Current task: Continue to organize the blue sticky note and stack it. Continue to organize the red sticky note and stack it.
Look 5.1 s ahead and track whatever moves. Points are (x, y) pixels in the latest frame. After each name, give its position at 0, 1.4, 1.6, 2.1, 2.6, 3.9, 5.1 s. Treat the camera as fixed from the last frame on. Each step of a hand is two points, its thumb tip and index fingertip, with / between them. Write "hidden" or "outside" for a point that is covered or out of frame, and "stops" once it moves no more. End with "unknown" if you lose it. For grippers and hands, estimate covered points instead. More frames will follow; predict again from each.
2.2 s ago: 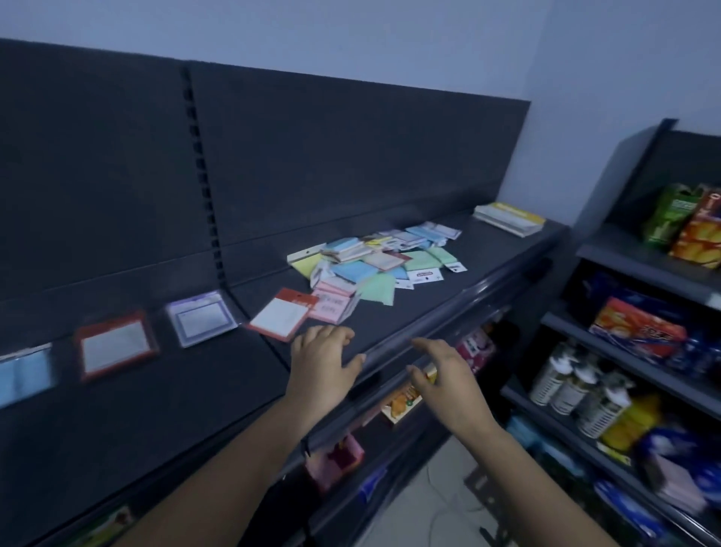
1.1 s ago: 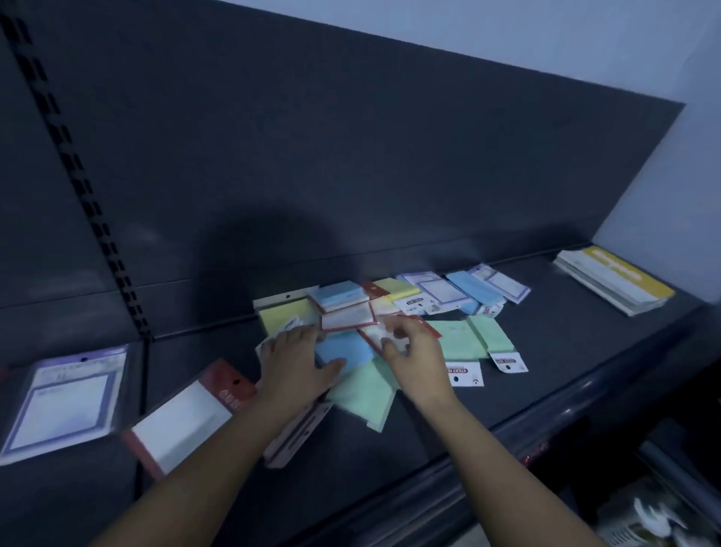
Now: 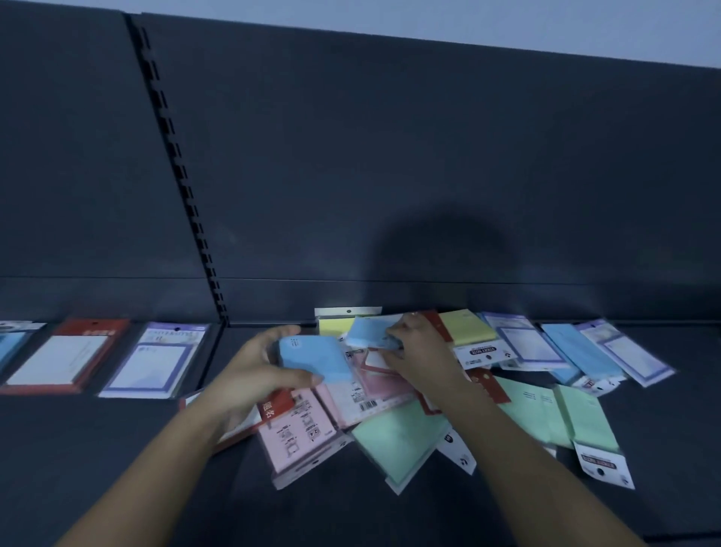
square blue sticky note pack: (315, 356) outside outside outside outside hidden hidden
narrow blue sticky note pack: (372, 332) (99, 449) (9, 444) outside outside outside hidden
red-bordered sticky note pack: (248, 418) (248, 418) (248, 418) (248, 418) (248, 418) (248, 418) (248, 395)
left hand: (318, 386)/(306, 332) outside outside outside outside outside (240, 416)/(228, 363)
right hand: (384, 344)/(386, 327) (75, 476)/(67, 463) outside outside outside outside (364, 419)/(355, 408)

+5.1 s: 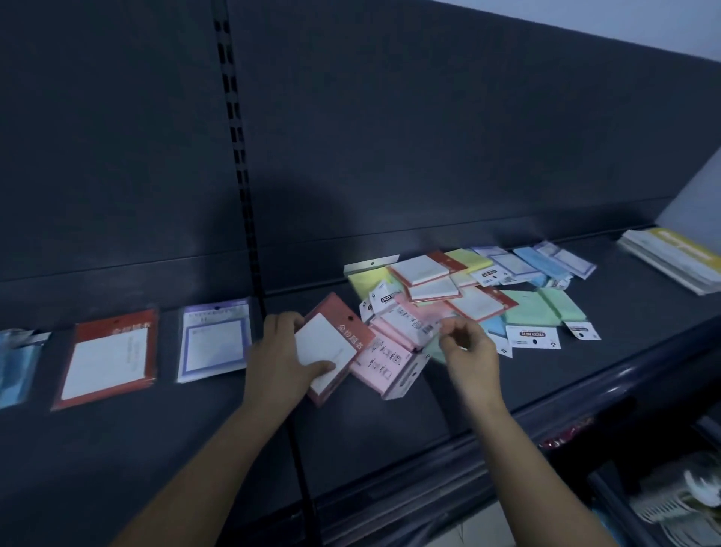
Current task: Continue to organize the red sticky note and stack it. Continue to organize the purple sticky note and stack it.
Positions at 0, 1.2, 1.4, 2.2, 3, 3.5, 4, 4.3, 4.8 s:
red-bordered sticky note pack: (330, 344) (344, 328) (318, 354) (104, 347) hidden hidden hidden hidden hidden
red-bordered sticky note pack: (434, 289) (384, 312) (343, 328) (121, 337) (120, 348) (106, 347) stops
left hand: (332, 361)/(304, 321) (333, 332)/(347, 323) (312, 343)/(327, 341) (89, 367)/(66, 319) (88, 365)/(68, 333) (350, 369)/(353, 345) (512, 355)/(506, 336) (521, 327)/(504, 304) (544, 291)/(520, 280)
right hand: (442, 334)/(437, 325) (403, 323)/(395, 307) (373, 339)/(367, 326) (130, 353)/(144, 336) (139, 349)/(144, 334) (418, 344)/(408, 332) (571, 366)/(560, 354) (572, 344)/(563, 329) (605, 296)/(608, 287)

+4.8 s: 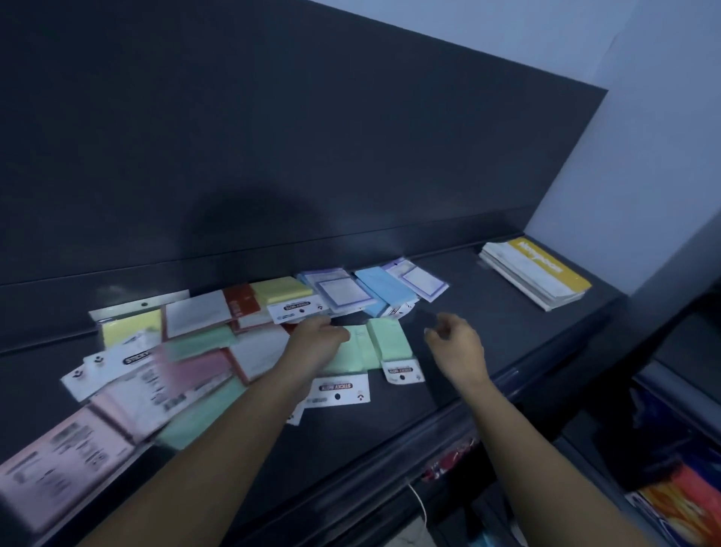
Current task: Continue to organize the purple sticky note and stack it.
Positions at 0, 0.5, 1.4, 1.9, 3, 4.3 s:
purple-bordered sticky note pack: (338, 290) (348, 286) (279, 295) outside outside hidden
purple-bordered sticky note pack: (417, 279) (414, 276) (382, 235) outside outside outside
left hand: (346, 332)/(333, 315) (347, 294)/(338, 298) (265, 322)/(274, 316) outside outside outside
right hand: (427, 328)/(437, 316) (414, 286)/(435, 273) (391, 231)/(397, 222) (15, 485)/outside outside outside

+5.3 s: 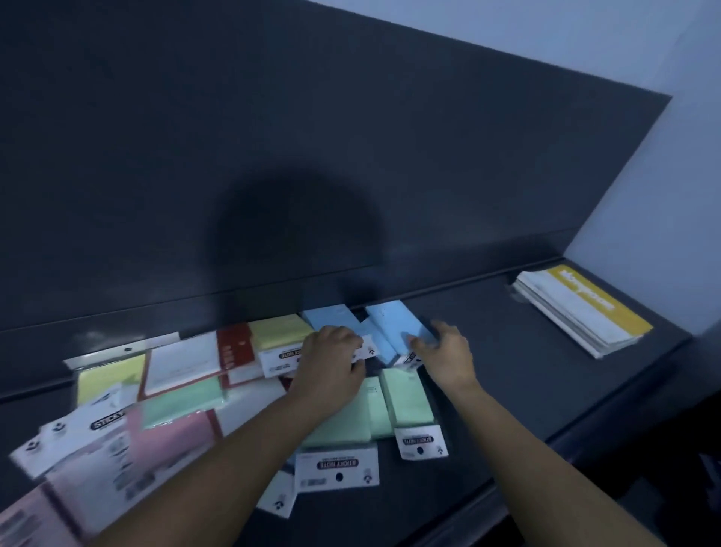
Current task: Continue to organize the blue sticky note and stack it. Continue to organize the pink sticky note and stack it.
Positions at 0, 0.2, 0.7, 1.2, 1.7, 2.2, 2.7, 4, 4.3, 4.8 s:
small blue sticky note pack: (377, 339) (377, 339) (400, 340) (385, 278) (132, 375) hidden hidden hidden hidden hidden
rectangular blue sticky note pack: (400, 324) (399, 322) (441, 325) (451, 306) (245, 362) outside hidden outside outside outside
left hand: (360, 351)/(363, 336) (383, 347)/(372, 326) (404, 353)/(379, 321) (371, 274)/(372, 281) (109, 387)/(96, 363) unknown
right hand: (407, 335)/(429, 323) (389, 338)/(418, 321) (451, 325)/(451, 327) (467, 317)/(466, 319) (280, 391)/(263, 378) unknown

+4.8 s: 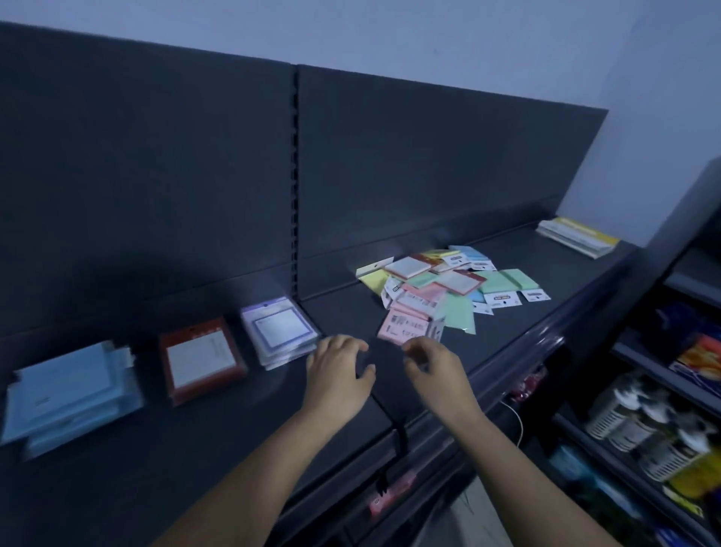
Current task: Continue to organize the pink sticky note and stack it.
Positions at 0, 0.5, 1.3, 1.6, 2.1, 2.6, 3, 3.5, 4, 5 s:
pink sticky note pack with printed back: (406, 327) (406, 327) (416, 332) (412, 327) (405, 335) (362, 348) (285, 379) outside outside outside
wide pink sticky note pack: (426, 293) (426, 293) (426, 293) (420, 291) (420, 312) (410, 328) (377, 338) (152, 498) outside outside
left hand: (370, 355)/(367, 337) (398, 339)/(388, 327) (422, 341)/(394, 307) (421, 342)/(390, 316) (392, 324)/(388, 328) (353, 359)/(338, 354) (277, 400)/(262, 393) outside outside outside
right hand: (409, 359)/(400, 348) (442, 335)/(436, 331) (423, 289)/(431, 282) (414, 296)/(429, 281) (424, 317)/(432, 280) (410, 331)/(408, 293) (380, 329)/(386, 321) (183, 445)/(184, 433) (49, 429)/(37, 418) outside

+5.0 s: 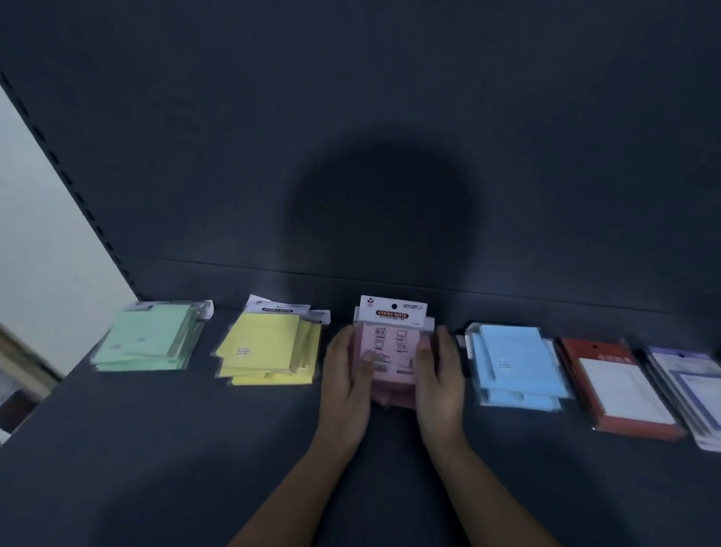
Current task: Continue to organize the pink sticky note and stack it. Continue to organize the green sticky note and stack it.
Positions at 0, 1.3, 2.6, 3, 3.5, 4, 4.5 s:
pink sticky note pack with printed back: (390, 342) hidden hidden hidden hidden (411, 361) (411, 361)
left hand: (373, 352)/(366, 321) outside outside outside outside outside outside
right hand: (422, 342)/(425, 321) outside outside outside outside outside outside

